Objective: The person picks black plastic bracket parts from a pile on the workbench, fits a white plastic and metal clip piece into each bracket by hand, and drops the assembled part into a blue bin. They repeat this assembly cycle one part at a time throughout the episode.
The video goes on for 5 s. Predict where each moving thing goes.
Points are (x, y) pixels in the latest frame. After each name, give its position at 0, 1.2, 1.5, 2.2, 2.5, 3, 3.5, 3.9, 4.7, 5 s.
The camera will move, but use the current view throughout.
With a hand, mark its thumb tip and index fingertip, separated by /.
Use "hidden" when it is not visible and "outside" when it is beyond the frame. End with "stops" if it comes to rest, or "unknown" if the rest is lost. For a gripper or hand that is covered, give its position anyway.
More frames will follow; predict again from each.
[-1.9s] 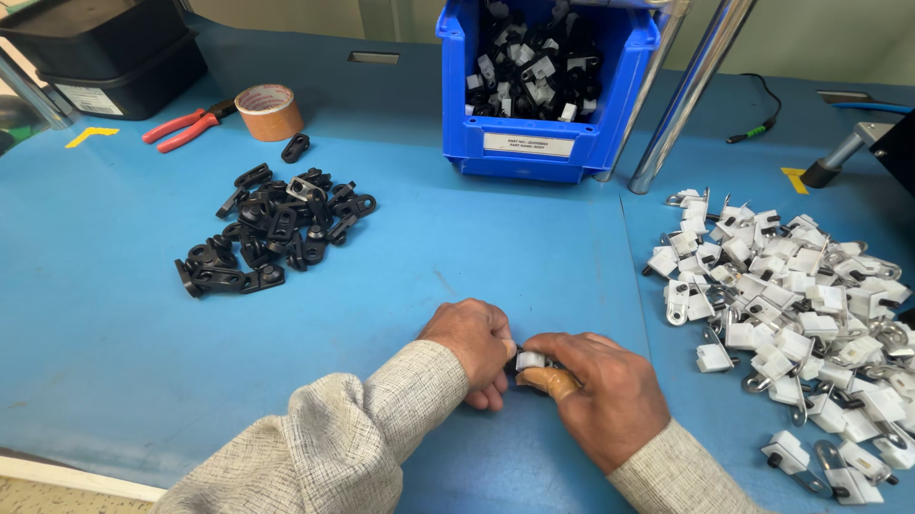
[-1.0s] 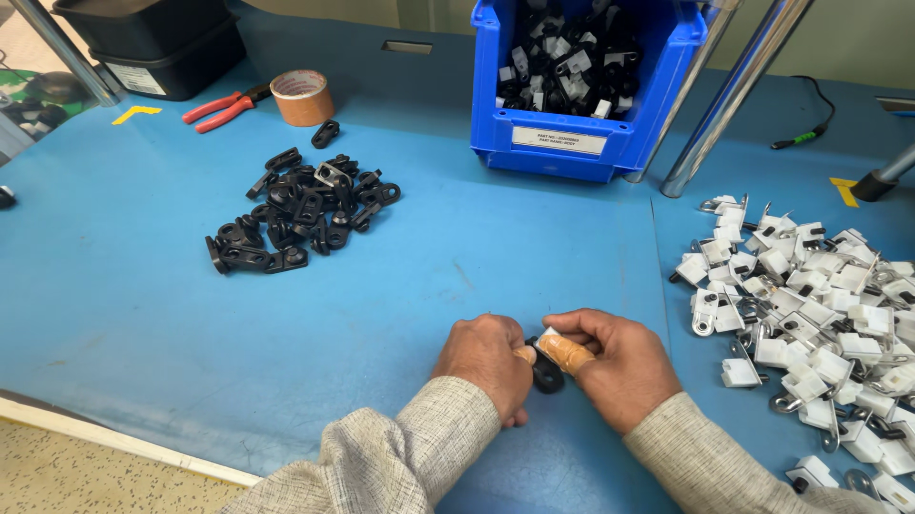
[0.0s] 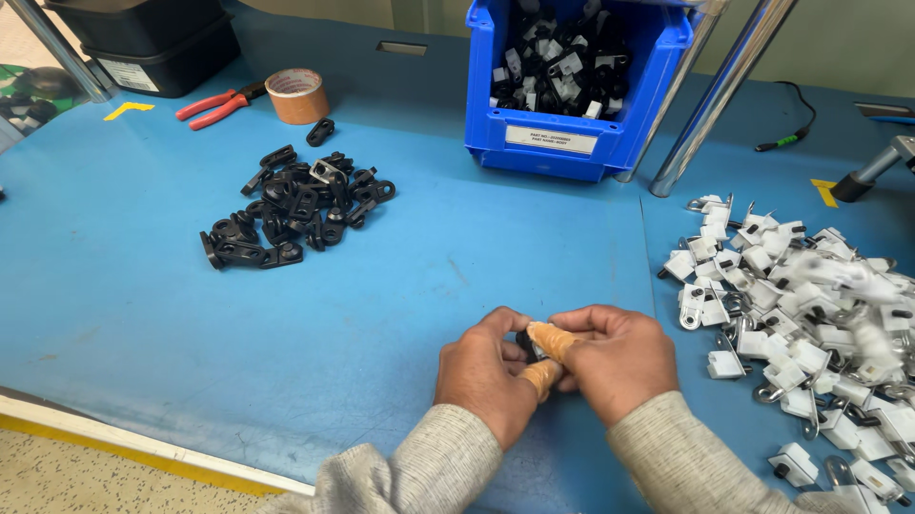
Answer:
black plastic bracket: (526, 347) (531, 348) (520, 340) (514, 339) (524, 346) (531, 325) (540, 316) (530, 321) (541, 333) (541, 336)
white plastic and metal clip: (539, 350) (518, 349) (523, 349) (518, 348) (516, 346) (534, 328) (541, 310) (530, 321) (543, 336) (547, 336)
left hand: (552, 372)/(528, 334) (533, 369)/(525, 330) (535, 366)/(521, 341) (535, 361)/(516, 339) (533, 362)/(508, 343) (517, 332)/(519, 337) (537, 325)/(543, 328) (526, 329)/(531, 337) (543, 341)/(530, 344) (548, 354)/(539, 359)
right hand: (555, 338)/(551, 330) (561, 399)/(549, 360) (565, 374)/(547, 359) (552, 364)/(546, 359) (557, 357)/(542, 351) (572, 308)/(558, 315) (564, 325)/(553, 329) (570, 345)/(545, 330) (561, 320)/(552, 327) (561, 314)/(556, 327)

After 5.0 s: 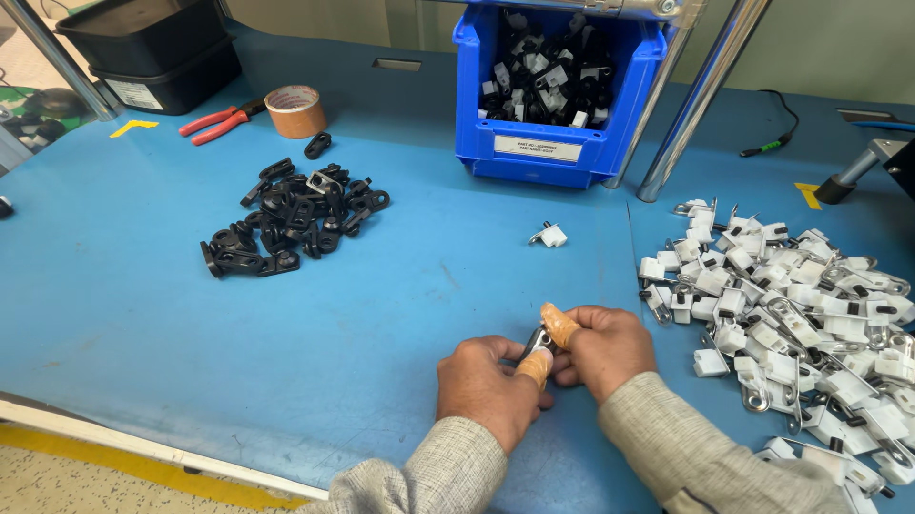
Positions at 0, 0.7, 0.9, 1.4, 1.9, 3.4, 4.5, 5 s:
left hand: (542, 358)/(534, 364) (542, 348)/(527, 354) (539, 340)/(535, 356) (540, 339)/(533, 349) (525, 356)/(535, 347) (530, 341)/(533, 348) (467, 354)/(462, 355) (260, 289)/(236, 254)
right hand: (556, 320)/(551, 332) (556, 323)/(551, 331) (570, 308)/(558, 326) (572, 321)/(557, 327) (574, 335)/(559, 327) (574, 402)/(559, 366) (585, 180)/(598, 150) (565, 260)/(563, 234)

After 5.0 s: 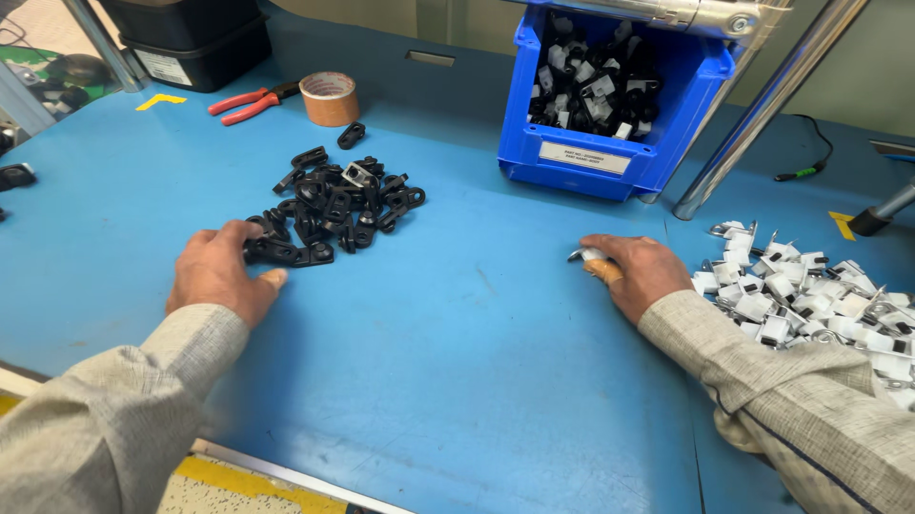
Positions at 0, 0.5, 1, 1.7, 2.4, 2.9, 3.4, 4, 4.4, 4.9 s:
black plastic bracket: (272, 253) (275, 250) (486, 359) (487, 365) (536, 368) (518, 354) (515, 356) (514, 345) (525, 357) (521, 350)
white plastic and metal clip: (589, 256) (597, 295) (590, 330) (522, 323) (546, 344) (527, 350) (520, 356) (520, 335) stops
left hand: (276, 277)/(255, 239) (276, 276)/(256, 245) (483, 377)/(474, 338) (477, 362)/(461, 349) (517, 361)/(507, 360) (503, 358)/(500, 366) (500, 340)/(496, 359) (528, 367)/(497, 377) (511, 349)/(505, 372) (509, 359)/(499, 361)
right hand: (585, 269)/(585, 244) (580, 312)/(587, 289) (586, 336)/(602, 323) (524, 336)/(526, 295) (548, 361)/(551, 332) (535, 365)/(531, 338) (540, 370)/(519, 338) (536, 357)/(513, 322) (523, 343)/(511, 323) (525, 345)/(516, 309)

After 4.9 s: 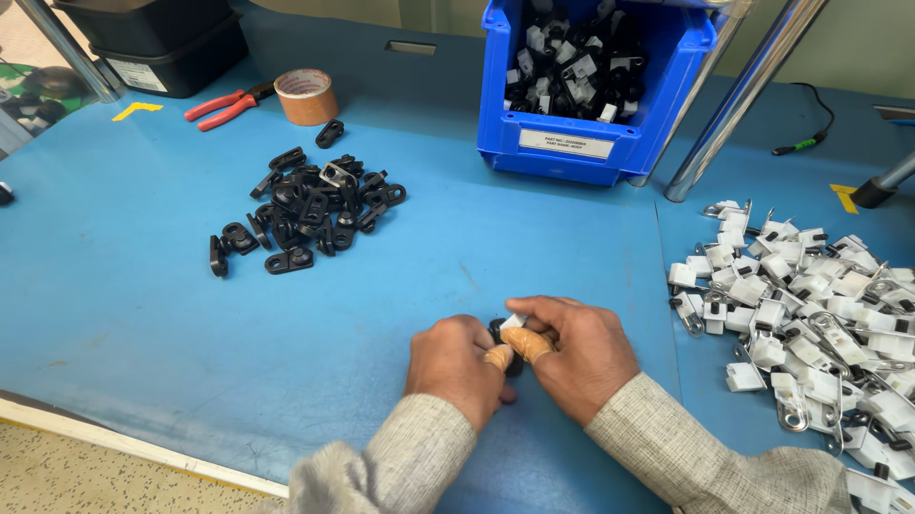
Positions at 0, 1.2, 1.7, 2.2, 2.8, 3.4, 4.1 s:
black plastic bracket: (506, 347) (504, 350) (505, 345) (512, 340) (507, 345) (532, 351) (525, 330)
white plastic and metal clip: (513, 324) (499, 350) (507, 354) (513, 346) (508, 350) (535, 348) (528, 328)
left hand: (503, 354)/(494, 356) (518, 369)/(504, 330) (521, 370)/(506, 335) (520, 365)/(514, 331) (525, 366)/(504, 339) (519, 348)/(516, 346) (528, 340)/(523, 344)
right hand: (519, 339)/(508, 302) (521, 343)/(523, 354) (530, 348)/(524, 346) (541, 364)/(529, 357) (552, 369)/(537, 363) (555, 320)/(535, 338) (546, 322)/(531, 325)

